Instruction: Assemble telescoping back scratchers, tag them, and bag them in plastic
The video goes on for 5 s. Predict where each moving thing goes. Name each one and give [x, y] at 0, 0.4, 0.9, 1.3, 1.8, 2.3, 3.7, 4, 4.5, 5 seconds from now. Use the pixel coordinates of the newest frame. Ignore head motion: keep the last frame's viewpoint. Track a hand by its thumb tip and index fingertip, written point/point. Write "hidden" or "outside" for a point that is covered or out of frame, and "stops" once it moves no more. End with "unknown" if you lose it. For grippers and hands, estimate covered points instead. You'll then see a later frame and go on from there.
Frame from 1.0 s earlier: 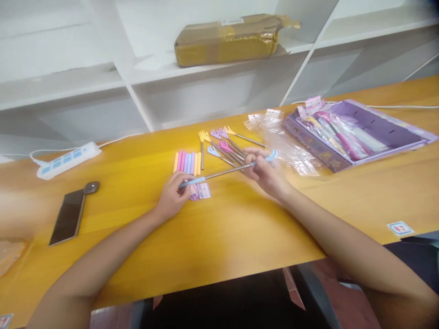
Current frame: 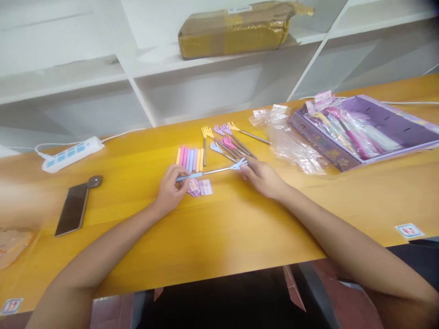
blue telescoping back scratcher: [212, 172] [211, 176] [212, 179] [211, 182] [215, 179] [213, 186] [204, 148] [205, 148] [195, 154] [197, 154]
left hand: [187, 180]/[189, 176] [189, 181]/[191, 178] [190, 189]/[196, 181] [190, 189]/[194, 181] [198, 188]/[199, 183] [192, 189]/[191, 191] [124, 150]/[125, 161] [126, 149]/[125, 161] [126, 158]/[126, 163] [126, 157]/[123, 164]
right hand: [240, 165]/[241, 171] [234, 174]/[231, 171] [232, 175]/[230, 173] [230, 180]/[228, 180] [233, 178]/[236, 165] [233, 181]/[231, 174] [290, 146]/[287, 141] [291, 145]/[287, 140] [266, 154]/[265, 146] [277, 145]/[269, 143]

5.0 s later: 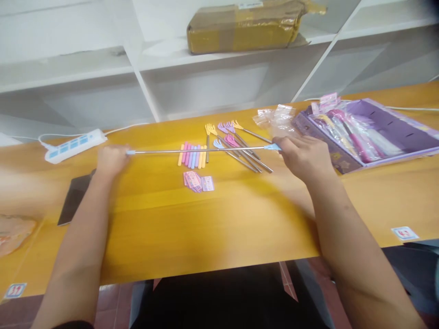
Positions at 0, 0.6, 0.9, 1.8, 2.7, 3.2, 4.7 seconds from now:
blue telescoping back scratcher: [200, 151] [199, 151] [198, 158] [207, 182] [208, 180] [212, 158] [222, 141]
left hand: [129, 151]/[126, 158] [130, 154]/[128, 158] [140, 160]/[141, 162] [186, 183]/[188, 183] [185, 182]/[187, 182] [168, 158]/[163, 166] [128, 149]/[125, 150]
right hand: [281, 144]/[273, 143] [277, 150]/[270, 144] [266, 158]/[261, 155] [237, 178]/[234, 181] [237, 179]/[230, 175] [263, 156]/[254, 151] [315, 141]/[320, 133]

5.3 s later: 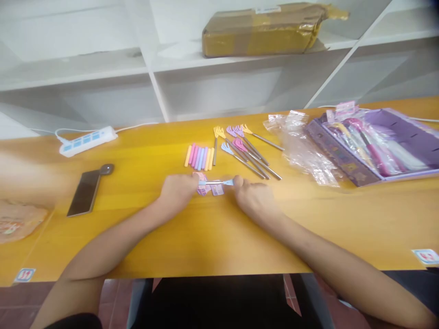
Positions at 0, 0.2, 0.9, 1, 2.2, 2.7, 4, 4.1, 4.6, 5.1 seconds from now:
blue telescoping back scratcher: [213, 183] [214, 183] [217, 185] [216, 187] [213, 179] [226, 143] [247, 146] [251, 146] [233, 164] [220, 179]
left hand: [186, 183]/[190, 182] [191, 185]/[194, 182] [201, 189]/[198, 188] [200, 189]/[197, 188] [190, 175]/[187, 177] [134, 145]/[128, 151] [155, 158]/[149, 158] [158, 158]/[153, 158] [200, 175]/[192, 174] [207, 190]/[209, 186]
right hand: [246, 183]/[245, 186] [244, 183]/[242, 183] [240, 185]/[236, 180] [236, 187]/[235, 183] [245, 179]/[234, 176] [340, 131]/[335, 135] [344, 147]/[341, 134] [349, 147]/[346, 133] [282, 156]/[274, 155] [246, 171]/[241, 172]

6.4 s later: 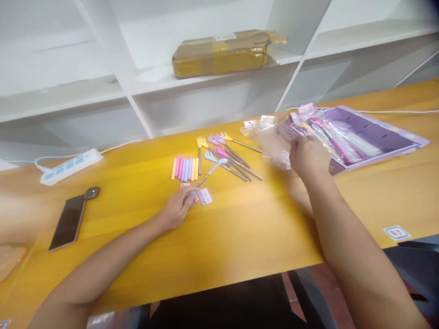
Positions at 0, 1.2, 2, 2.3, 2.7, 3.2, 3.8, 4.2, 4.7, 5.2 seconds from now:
blue telescoping back scratcher: [206, 178] [215, 190] [224, 196] [224, 191] [220, 191] [223, 193] [222, 196] [222, 198] [216, 199] [206, 197]
clear plastic bag: [278, 142] [190, 177] [166, 217] [181, 203] [165, 195] [167, 191] [175, 193] [177, 192] [177, 193] [172, 192]
left hand: [193, 196]/[198, 193] [213, 220]/[212, 224] [203, 215]/[200, 193] [202, 208]/[203, 201] [189, 189]/[190, 191] [190, 188]/[189, 189] [197, 194]/[197, 192] [199, 198]/[202, 197] [199, 198]/[198, 195] [193, 191]/[197, 193]
right hand: [293, 144]/[290, 146] [208, 198]/[206, 198] [210, 212]/[209, 204] [211, 202]/[210, 196] [225, 194]/[221, 195] [225, 194]/[231, 202] [224, 197]/[226, 205] [222, 199]/[225, 205] [216, 200]/[210, 186] [212, 199]/[210, 186]

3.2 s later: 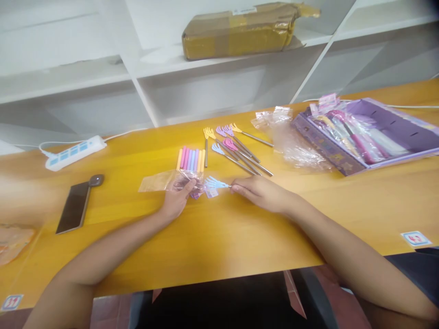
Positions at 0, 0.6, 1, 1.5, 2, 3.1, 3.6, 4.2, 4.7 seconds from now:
blue telescoping back scratcher: [230, 186] [229, 190] [228, 192] [222, 192] [211, 190] [191, 182] [185, 192] [184, 182] [184, 179]
clear plastic bag: [171, 182] [180, 184] [182, 184] [182, 185] [177, 183] [163, 180] [169, 182] [174, 173] [178, 175]
left hand: [196, 180]/[195, 181] [203, 187]/[202, 184] [205, 191]/[207, 189] [204, 190]/[203, 187] [199, 183]/[202, 185] [194, 178]/[202, 181] [213, 210]/[218, 208] [213, 211]/[214, 217] [210, 205]/[211, 208]
right hand: [233, 188]/[237, 196] [231, 191]/[232, 199] [229, 193]/[231, 199] [222, 193]/[216, 179] [218, 192]/[216, 179] [227, 188]/[223, 186] [219, 219]/[224, 206] [215, 216]/[215, 206] [220, 220]/[216, 202]

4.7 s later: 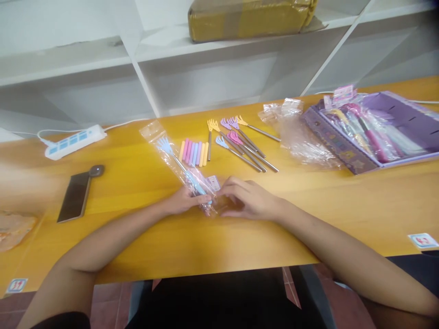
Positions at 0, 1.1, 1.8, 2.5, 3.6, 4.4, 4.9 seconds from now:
blue telescoping back scratcher: [185, 172] [193, 171] [195, 168] [195, 167] [214, 189] [221, 244] [211, 247]
clear plastic bag: [179, 167] [184, 162] [190, 162] [189, 160] [213, 180] [221, 241] [213, 243]
small pink paper tag: [213, 184] [213, 184] hidden hidden hidden [214, 182] [222, 189]
left hand: [212, 199]/[213, 202] [213, 200]/[212, 203] [218, 206]/[217, 198] [219, 207]/[218, 199] [212, 209]/[216, 200] [226, 227]/[231, 199] [209, 198]/[211, 194]
right hand: [222, 215]/[218, 196] [218, 197]/[222, 199] [216, 199]/[223, 201] [216, 196]/[227, 193] [221, 235]/[218, 236] [216, 191]/[212, 179] [225, 198]/[223, 185]

